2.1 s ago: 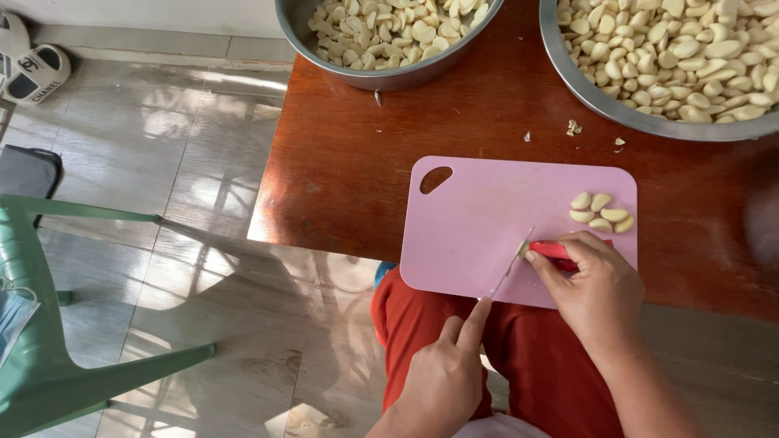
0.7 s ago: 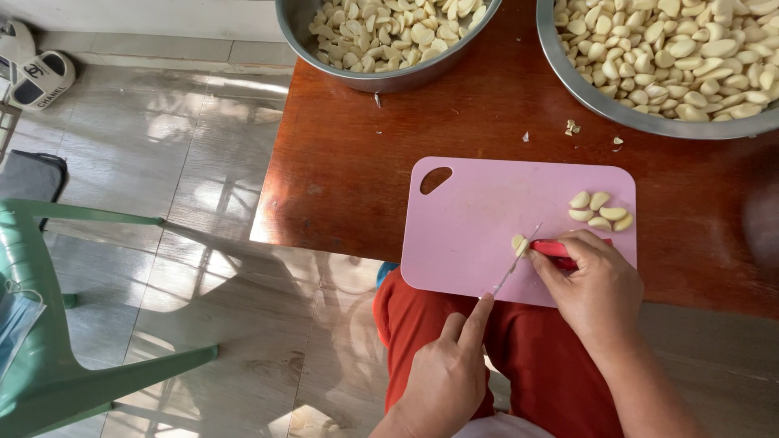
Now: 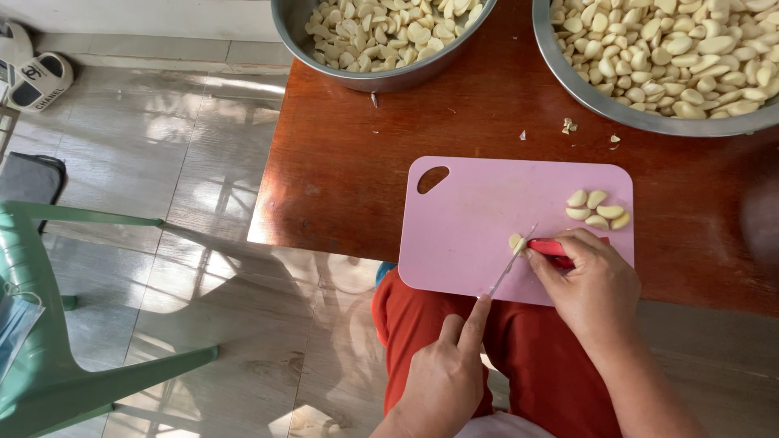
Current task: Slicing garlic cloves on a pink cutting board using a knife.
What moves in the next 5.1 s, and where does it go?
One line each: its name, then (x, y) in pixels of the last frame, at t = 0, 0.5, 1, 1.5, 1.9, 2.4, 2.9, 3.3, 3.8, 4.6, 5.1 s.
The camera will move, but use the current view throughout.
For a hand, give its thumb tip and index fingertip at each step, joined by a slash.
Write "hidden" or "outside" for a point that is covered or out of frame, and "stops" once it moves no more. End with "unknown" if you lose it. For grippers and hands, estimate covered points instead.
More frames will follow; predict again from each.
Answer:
left hand: (459, 347)/(479, 298) (462, 346)/(483, 296) (461, 345)/(481, 297) (468, 338)/(481, 293) (470, 337)/(484, 290) (472, 339)/(484, 296) (468, 341)/(483, 295) (469, 341)/(483, 294) (459, 340)/(484, 291) (467, 338)/(482, 294) (467, 340)/(481, 295)

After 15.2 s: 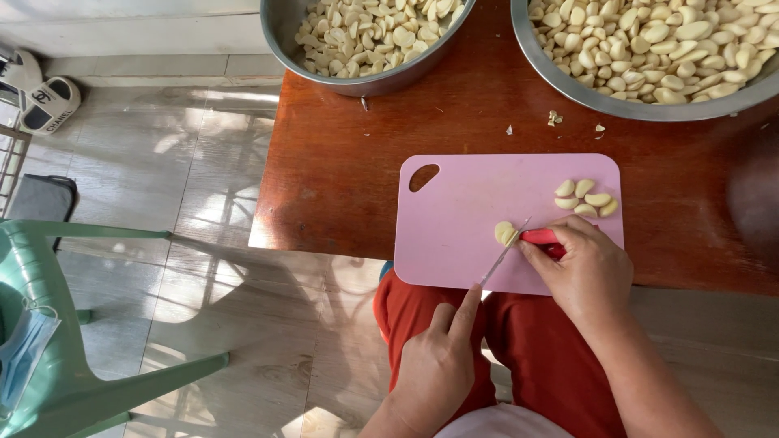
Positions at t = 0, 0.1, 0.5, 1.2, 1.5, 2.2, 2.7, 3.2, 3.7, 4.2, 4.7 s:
small kitchen knife: (499, 260) (500, 261) (500, 260) (513, 239) (493, 262) (494, 260) (493, 255) (495, 258) (506, 258) (505, 259) (502, 264)
peeled garlic clove: hidden hidden hidden hidden hidden hidden (561, 229) (561, 229) (545, 229) (521, 244) (518, 242)
left hand: (472, 330)/(474, 289) (466, 332)/(475, 289) (476, 329)/(475, 289) (461, 316)/(487, 269) (453, 332)/(468, 290) (456, 329)/(472, 284) (453, 326)/(465, 284) (459, 327)/(467, 284) (472, 326)/(480, 284) (472, 328)/(479, 286) (469, 332)/(475, 292)
right hand: (522, 241)/(540, 243) (522, 241)/(540, 243) (524, 240)/(541, 243) (521, 242)/(542, 245) (517, 242)/(539, 243) (509, 240)/(524, 238) (454, 49)/(464, 11) (569, 224)/(574, 220) (543, 239)/(550, 224) (521, 251)/(529, 236) (525, 249)/(534, 237)

